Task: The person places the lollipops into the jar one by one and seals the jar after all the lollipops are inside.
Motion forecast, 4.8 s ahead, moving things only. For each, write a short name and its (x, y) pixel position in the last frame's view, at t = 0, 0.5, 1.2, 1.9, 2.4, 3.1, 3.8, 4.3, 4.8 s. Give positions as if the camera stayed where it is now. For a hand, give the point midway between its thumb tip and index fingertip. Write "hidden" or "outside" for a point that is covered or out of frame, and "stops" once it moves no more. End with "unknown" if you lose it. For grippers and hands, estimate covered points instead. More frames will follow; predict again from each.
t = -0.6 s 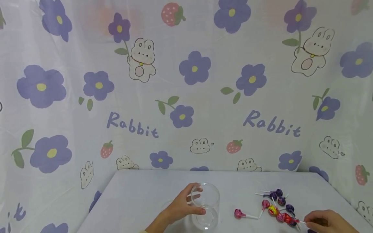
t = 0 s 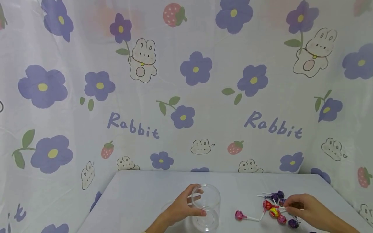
red lollipop: (268, 205) (252, 197) (224, 188) (201, 197) (200, 205) (198, 215) (196, 218) stops
right hand: (278, 200) (263, 191) (237, 179) (213, 183) (202, 193) (199, 195) (207, 187) (223, 183) (244, 191)

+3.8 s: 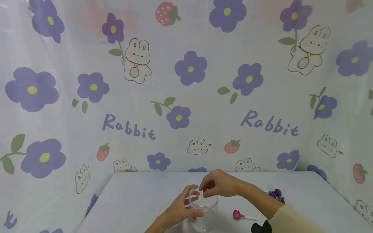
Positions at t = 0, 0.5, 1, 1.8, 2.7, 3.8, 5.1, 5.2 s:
purple lollipop: (310, 231) (310, 231) (310, 231) hidden outside (276, 209) (244, 192) (240, 190)
right hand: (204, 187) (219, 183) (241, 191) (275, 214) (290, 226) (274, 193) (245, 177) (241, 175)

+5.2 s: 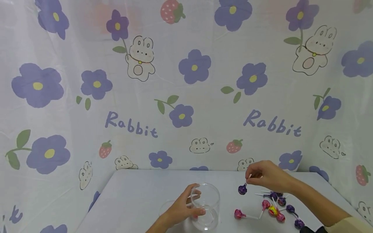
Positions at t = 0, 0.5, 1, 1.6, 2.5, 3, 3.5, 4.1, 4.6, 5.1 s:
purple lollipop: (242, 190) (219, 188) (203, 195) (195, 205) (199, 205) stops
right hand: (243, 175) (222, 174) (206, 180) (196, 185) (208, 182) (220, 181) (234, 184) (254, 193) (265, 199) (270, 203)

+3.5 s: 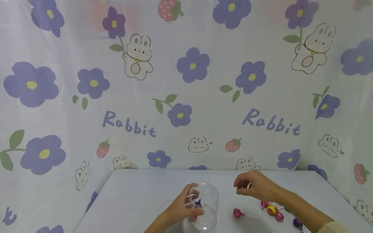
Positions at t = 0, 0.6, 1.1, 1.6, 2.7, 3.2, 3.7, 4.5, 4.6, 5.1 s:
purple lollipop: (297, 223) (297, 223) (297, 223) (297, 223) (297, 223) hidden hidden (280, 201) (274, 197) (258, 187)
right hand: (233, 183) (253, 193) (264, 198) (269, 202) unknown

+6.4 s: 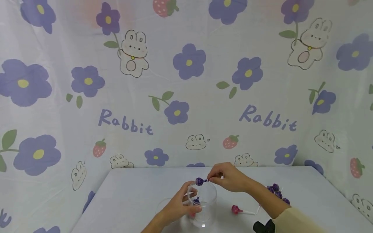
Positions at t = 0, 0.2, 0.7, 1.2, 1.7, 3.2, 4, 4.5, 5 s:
purple lollipop: (199, 182) (195, 186) (196, 202) (196, 213) stops
right hand: (210, 175) (206, 178) (198, 192) (196, 194) (205, 185) (251, 188) (268, 187) (263, 189) (270, 188)

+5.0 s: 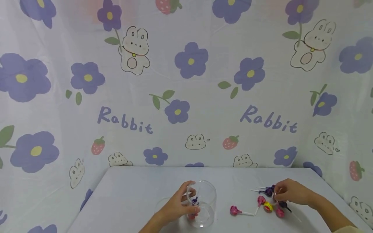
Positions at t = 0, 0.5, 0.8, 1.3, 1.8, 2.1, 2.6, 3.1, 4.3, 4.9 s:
pink lollipop: (280, 212) (277, 203) (271, 197) (249, 188) (239, 187) (231, 183) (207, 182) (194, 197) (210, 210) (210, 210)
right hand: (269, 189) (275, 184) (271, 180) (252, 173) (242, 171) (236, 168) (216, 167) (203, 180) (205, 184) (220, 183)

